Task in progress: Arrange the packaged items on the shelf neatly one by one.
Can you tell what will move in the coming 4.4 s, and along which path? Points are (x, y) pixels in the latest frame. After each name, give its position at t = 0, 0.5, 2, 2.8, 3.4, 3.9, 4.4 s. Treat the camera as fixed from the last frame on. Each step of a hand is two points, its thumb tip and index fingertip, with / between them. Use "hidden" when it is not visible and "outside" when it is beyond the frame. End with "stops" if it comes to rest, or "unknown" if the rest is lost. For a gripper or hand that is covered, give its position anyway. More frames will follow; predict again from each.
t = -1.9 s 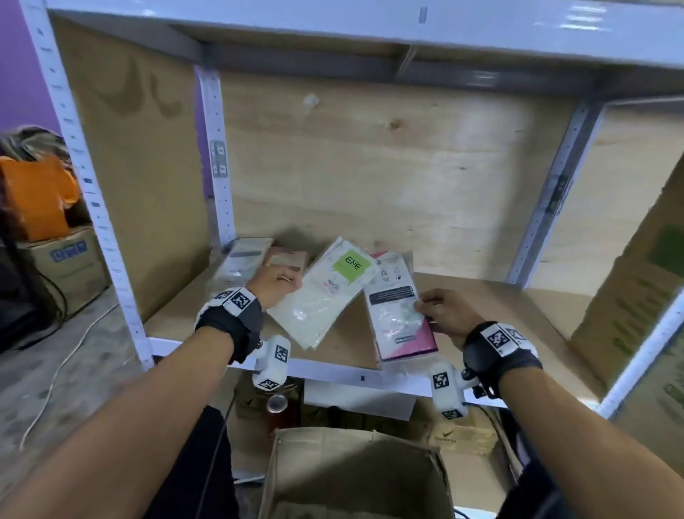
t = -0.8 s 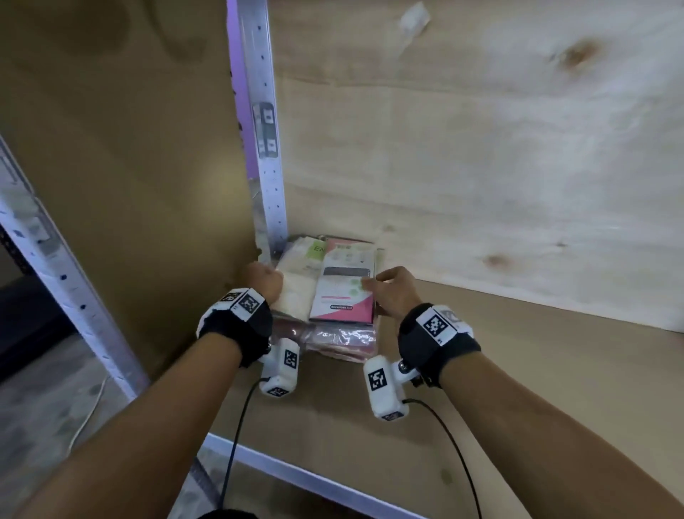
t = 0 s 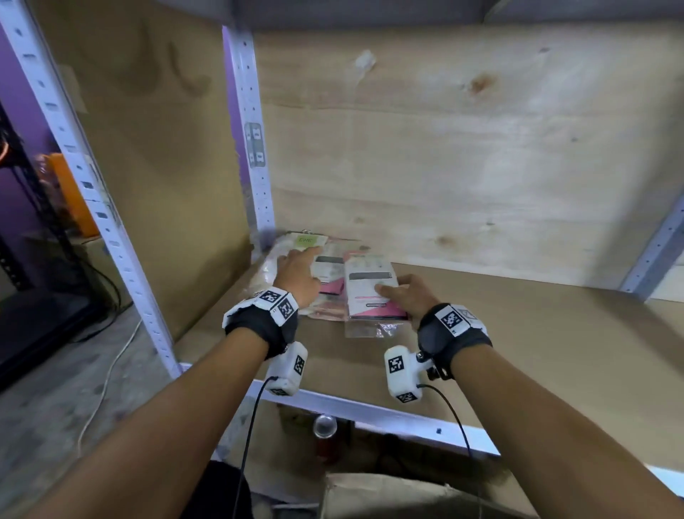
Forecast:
pink packet of black stockings: (372, 288) (503, 299) (483, 306) (484, 302) (474, 285) (488, 294) (504, 282)
left hand: (312, 280)/(318, 249) (452, 288)/(447, 281) (419, 254)/(430, 280) (420, 246)/(433, 269) (439, 255)/(465, 282) (461, 262)/(454, 287) (475, 264)/(469, 284)
right hand: (374, 288)/(391, 285) (511, 272)/(476, 292) (546, 297)/(535, 315) (541, 289)/(527, 310) (520, 303)/(505, 317) (509, 281)/(486, 310) (522, 279)/(509, 305)

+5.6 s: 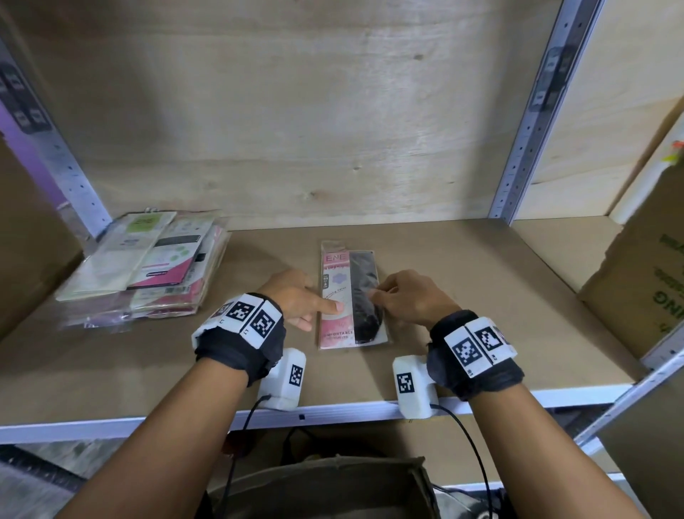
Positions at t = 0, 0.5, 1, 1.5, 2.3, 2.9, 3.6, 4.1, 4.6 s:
pink packet of black stockings: (351, 296) (402, 281) (453, 271) (465, 268) (482, 266) stops
pink packet of black stockings: (171, 253) (171, 253) (171, 253) (171, 253) (171, 253) (191, 259) (300, 283) (339, 234) (357, 233)
left hand: (342, 309)/(324, 290) (404, 292)/(396, 283) (464, 281)/(458, 272) (467, 269)/(449, 260) (140, 223)/(150, 234) (131, 242)/(140, 247) (239, 220)/(240, 238) (283, 242)/(288, 246) (307, 255)/(310, 266)
right hand: (369, 288)/(377, 299) (424, 279)/(429, 284) (481, 272)/(482, 282) (502, 260)/(499, 256) (218, 256)/(224, 263) (207, 264)/(221, 264) (344, 280)/(339, 273) (436, 212)/(400, 219) (373, 239)/(367, 230)

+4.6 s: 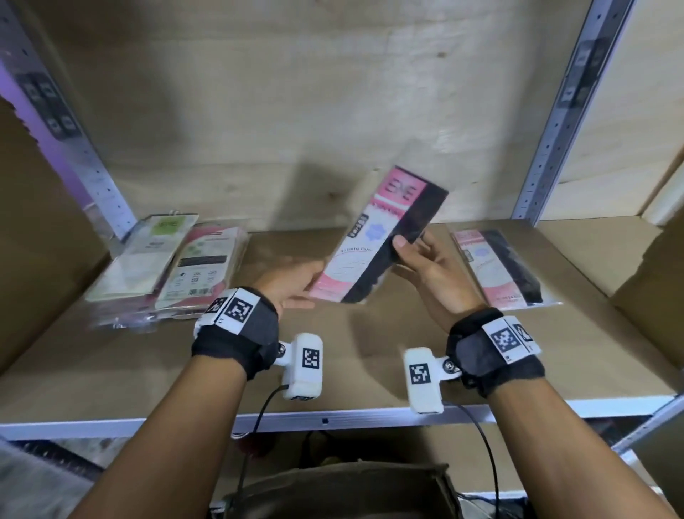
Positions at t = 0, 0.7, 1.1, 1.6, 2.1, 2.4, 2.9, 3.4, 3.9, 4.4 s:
pink packet of black stockings: (378, 235) (329, 272) (362, 275) (363, 257) (381, 236) (379, 254) (370, 245) (377, 245) (374, 242) (379, 236)
left hand: (329, 258)/(331, 268) (266, 218)/(260, 223) (295, 237)/(301, 255) (283, 210)/(297, 235) (285, 200)/(302, 246) (288, 193)/(313, 245) (291, 205)/(307, 238) (276, 191)/(304, 230) (294, 208)/(297, 231) (321, 210)/(345, 243)
right hand: (397, 242)/(390, 232) (372, 271)/(375, 275) (429, 246)/(427, 261) (437, 228)/(428, 248) (455, 219)/(445, 241) (461, 222)/(457, 243) (444, 221)/(435, 244) (455, 222)/(445, 241) (455, 223)/(443, 243) (434, 234)/(429, 244)

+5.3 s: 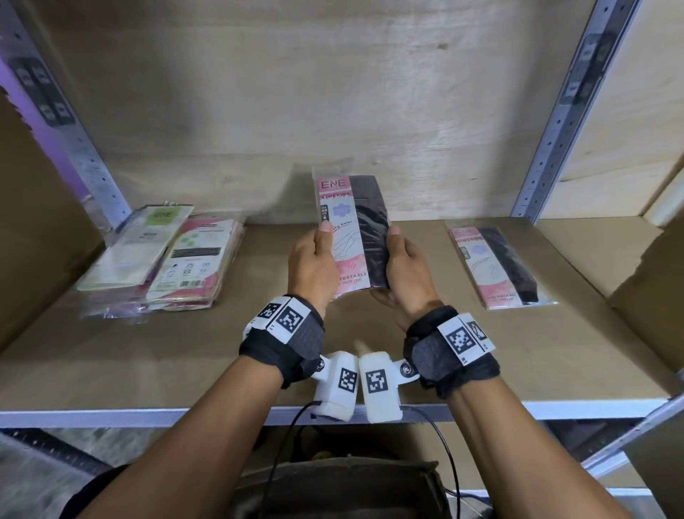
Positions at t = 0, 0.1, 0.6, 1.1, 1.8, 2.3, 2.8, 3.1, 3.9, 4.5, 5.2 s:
pink packet of black stockings: (354, 232) (353, 231) (388, 253) (487, 250) (495, 261) stops
pink packet of beige stockings: (193, 260) (193, 260) (193, 260) (193, 260) (193, 260) (193, 260) (193, 260) (199, 261) (314, 262) (360, 287) (347, 258)
left hand: (325, 222)/(345, 230) (326, 220)/(345, 228) (385, 281)/(377, 261) (501, 281)/(480, 268) (513, 291)/(486, 273) (373, 252)/(365, 254) (144, 224)/(148, 236) (139, 244)/(141, 255) (297, 243)/(297, 238) (293, 221)/(292, 246) (272, 227)/(276, 235)
right hand: (395, 227)/(370, 251) (395, 226)/(367, 249) (411, 237)/(414, 258) (510, 267)/(519, 258) (520, 284)/(526, 278) (493, 246)/(486, 244) (215, 253)/(229, 265) (192, 275)/(216, 267) (352, 251)/(362, 240) (394, 272)/(397, 266) (410, 243)/(395, 251)

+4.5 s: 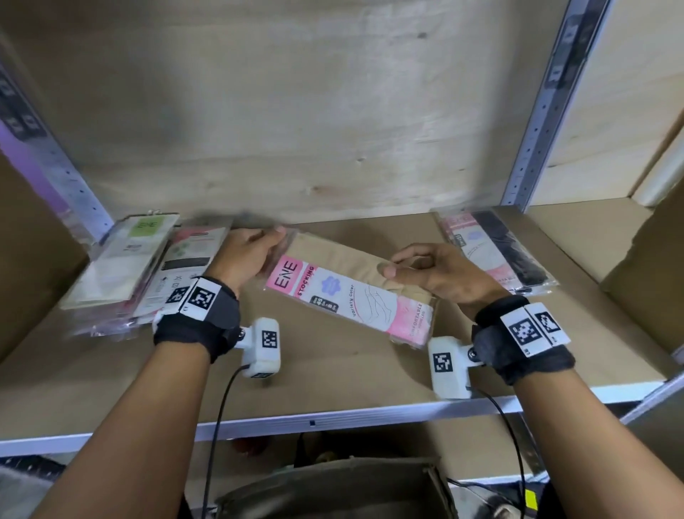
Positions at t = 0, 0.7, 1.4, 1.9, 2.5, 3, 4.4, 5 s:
pink packet of beige stockings: (353, 288) (337, 260) (339, 247) (350, 250) (356, 236) (360, 277) (408, 263) (411, 263)
left hand: (280, 225)/(281, 250) (259, 233)/(263, 240) (312, 233)/(332, 265) (334, 231)/(338, 272) (330, 222)/(341, 255) (343, 264)/(333, 293) (397, 278)/(388, 278) (397, 277)/(389, 276)
right hand: (386, 272)/(388, 264) (400, 241)/(386, 250) (368, 271)/(367, 266) (379, 242)/(371, 267) (390, 232)/(370, 251) (378, 271)/(388, 290) (428, 267)/(430, 266) (431, 268)/(434, 265)

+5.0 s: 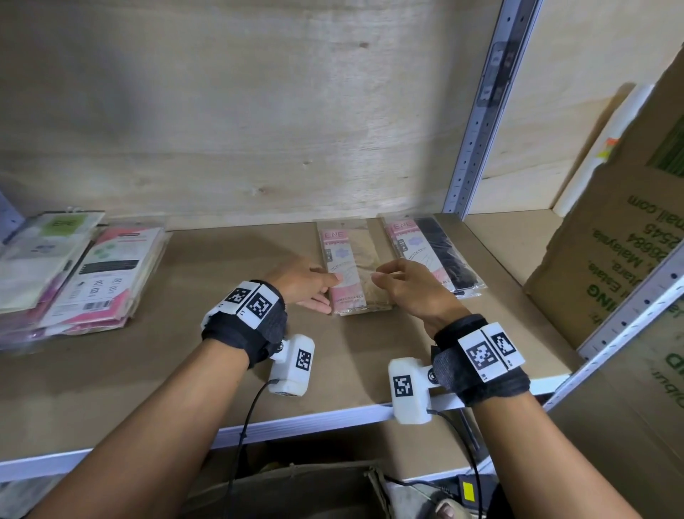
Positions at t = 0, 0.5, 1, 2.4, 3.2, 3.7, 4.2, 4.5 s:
pink packet of beige stockings: (352, 266) (336, 244) stops
pink packet of beige stockings: (105, 275) (105, 275) (95, 278) (324, 298) (306, 287) (300, 274) (308, 278) (315, 270)
left hand: (339, 281)/(332, 280) (121, 243)/(127, 241) (11, 257)/(20, 267) (247, 224)/(251, 261) (214, 207)/(207, 250) (216, 212)/(229, 241) (202, 213)/(237, 244) (227, 223)/(271, 251)
right hand: (372, 272)/(375, 269) (220, 258)/(218, 262) (115, 300)/(136, 291) (348, 257)/(361, 288) (375, 245)/(375, 266) (381, 229)/(377, 272) (385, 229)/(379, 268) (394, 238)/(380, 262)

